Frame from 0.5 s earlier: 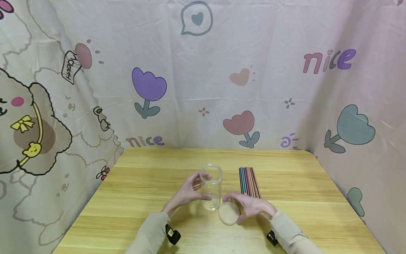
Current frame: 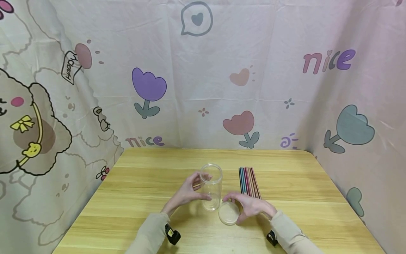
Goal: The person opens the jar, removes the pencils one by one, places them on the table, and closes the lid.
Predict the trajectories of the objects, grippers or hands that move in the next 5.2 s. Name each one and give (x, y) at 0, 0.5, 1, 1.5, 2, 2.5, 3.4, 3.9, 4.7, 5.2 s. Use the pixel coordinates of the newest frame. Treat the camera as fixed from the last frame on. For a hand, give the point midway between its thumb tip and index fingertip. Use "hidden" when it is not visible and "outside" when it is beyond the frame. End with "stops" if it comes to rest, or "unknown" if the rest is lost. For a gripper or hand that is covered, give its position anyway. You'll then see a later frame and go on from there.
clear plastic jar lid: (229, 212) (229, 211) (231, 203) (234, 192) (234, 181) (229, 173) (214, 170) (211, 171) stops
right hand: (227, 216) (227, 215) (230, 206) (233, 195) (233, 183) (226, 174) (211, 171) (208, 173) stops

